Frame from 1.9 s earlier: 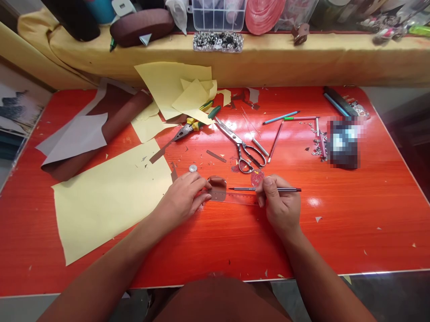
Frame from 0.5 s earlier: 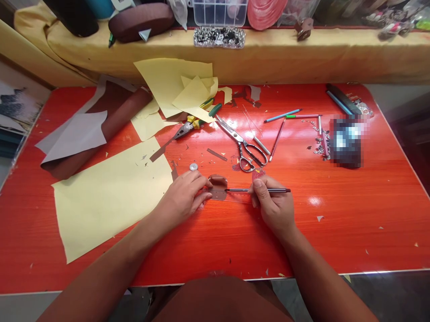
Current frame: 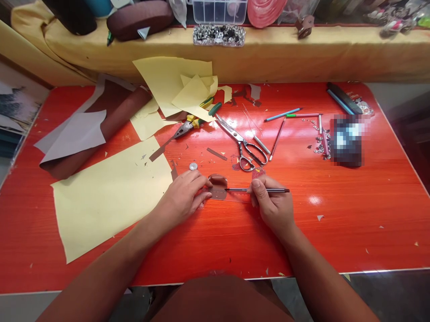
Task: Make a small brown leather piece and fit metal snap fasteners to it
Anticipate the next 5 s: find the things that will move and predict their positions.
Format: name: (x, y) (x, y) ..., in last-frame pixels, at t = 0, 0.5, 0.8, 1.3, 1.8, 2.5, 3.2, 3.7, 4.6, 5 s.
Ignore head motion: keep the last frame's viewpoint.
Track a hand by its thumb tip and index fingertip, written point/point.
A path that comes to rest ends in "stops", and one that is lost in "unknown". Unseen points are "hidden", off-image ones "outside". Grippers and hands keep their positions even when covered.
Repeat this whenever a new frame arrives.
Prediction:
black marking pen: (257, 191) (249, 192) (242, 190) (234, 195) (241, 194) (244, 193) (235, 192) (249, 191) (243, 192) (238, 196)
right hand: (254, 180)/(250, 196) (239, 182)/(243, 198) (230, 179)/(230, 194) (223, 183)/(227, 194) (234, 180)/(237, 198) (237, 181)/(239, 199) (225, 180)/(231, 195) (242, 177)/(242, 197) (235, 180)/(238, 197) (228, 184)/(235, 200)

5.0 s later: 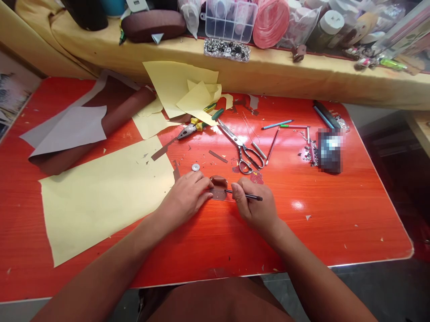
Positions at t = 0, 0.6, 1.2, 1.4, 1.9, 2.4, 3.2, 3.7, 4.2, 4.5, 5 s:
black marking pen: (244, 194) (262, 191) (258, 193) (258, 193) (256, 193) (293, 155) (282, 141) (280, 147) stops
clear plastic ruler: (232, 197) (236, 196) (235, 197) (235, 197) (234, 197) (231, 195) (231, 192) (214, 173) (198, 153) (203, 154) (203, 154)
left hand: (210, 191)/(209, 190) (210, 191)/(210, 191) (210, 191)/(210, 191) (210, 191)/(210, 190) (210, 191)/(209, 191) (208, 196)/(207, 191) (206, 195)/(200, 196) (194, 185)/(184, 189) (180, 158)/(175, 158) (201, 173)/(200, 167) (215, 176)/(213, 178)
right hand: (233, 184)/(238, 199) (258, 179)/(253, 199) (251, 181)/(248, 199) (251, 181)/(248, 199) (249, 182)/(246, 198) (288, 156)/(282, 156) (276, 152)/(280, 145) (283, 163)/(275, 164) (285, 163)/(277, 165) (284, 163)/(276, 165) (270, 176)/(262, 178)

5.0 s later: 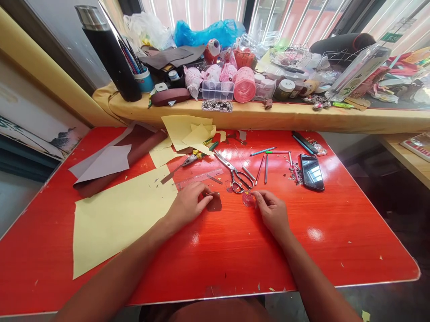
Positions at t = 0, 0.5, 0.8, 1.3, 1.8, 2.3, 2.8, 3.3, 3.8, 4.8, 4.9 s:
small brown leather piece: (214, 202) (206, 198) (205, 207) (198, 222) (201, 218) (204, 217) (203, 218) (203, 216) (205, 204) stops
round metal snap-setting base: (196, 188) (196, 188) (196, 188) (196, 188) (196, 189) (203, 197) (203, 197) (203, 197) hidden hidden hidden
left hand: (211, 194)/(210, 196) (200, 193)/(198, 194) (197, 206)/(197, 194) (193, 219)/(192, 219) (191, 191)/(194, 187) (198, 197)/(205, 197) (197, 210)/(197, 214) (197, 210)/(197, 214) (199, 196)/(199, 200) stops
right hand: (255, 193)/(251, 196) (214, 201)/(212, 201) (206, 207)/(212, 216) (200, 216)/(207, 223) (205, 214)/(210, 222) (208, 213)/(214, 222) (207, 214)/(211, 222) (207, 209)/(210, 217) (210, 198)/(214, 205) stops

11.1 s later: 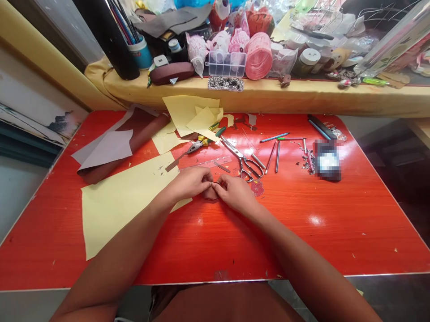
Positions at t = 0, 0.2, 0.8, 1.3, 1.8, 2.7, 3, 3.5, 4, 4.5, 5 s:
yellow-handled pliers: (199, 145) (199, 145) (199, 145) (199, 145) (199, 145) (199, 145) (199, 145) (199, 145) (198, 144) (197, 133) (195, 135)
left hand: (210, 182)/(209, 184) (209, 183)/(209, 185) (201, 171)/(202, 172) (172, 170)/(171, 172) (198, 168)/(197, 170) (201, 157)/(200, 158) (169, 155)/(166, 157) (183, 179)/(182, 175) (192, 154)/(190, 148) (190, 140)/(188, 136) (183, 152)/(184, 148)

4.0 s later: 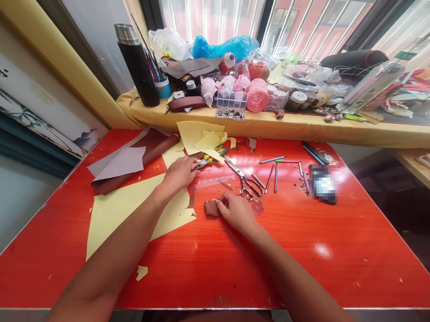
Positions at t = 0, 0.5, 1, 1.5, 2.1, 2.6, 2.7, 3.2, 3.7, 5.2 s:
small brown leather piece: (212, 208) (212, 209) (213, 208) (214, 206) (217, 216) (227, 236) stops
yellow-handled pliers: (204, 162) (204, 152) stops
left hand: (199, 171)/(197, 165) (197, 158)/(196, 155) (190, 169)/(191, 165) (215, 210)/(213, 204) (215, 219)/(214, 218) (210, 206)/(209, 210) (208, 202)/(206, 206) stops
right hand: (218, 201)/(221, 205) (218, 201)/(221, 204) (219, 201)/(222, 206) (219, 201)/(221, 206) (274, 182)/(272, 189) (286, 187)/(281, 192) (285, 187)/(280, 192) (280, 187)/(275, 194) (295, 173)/(294, 179) (299, 165)/(301, 168)

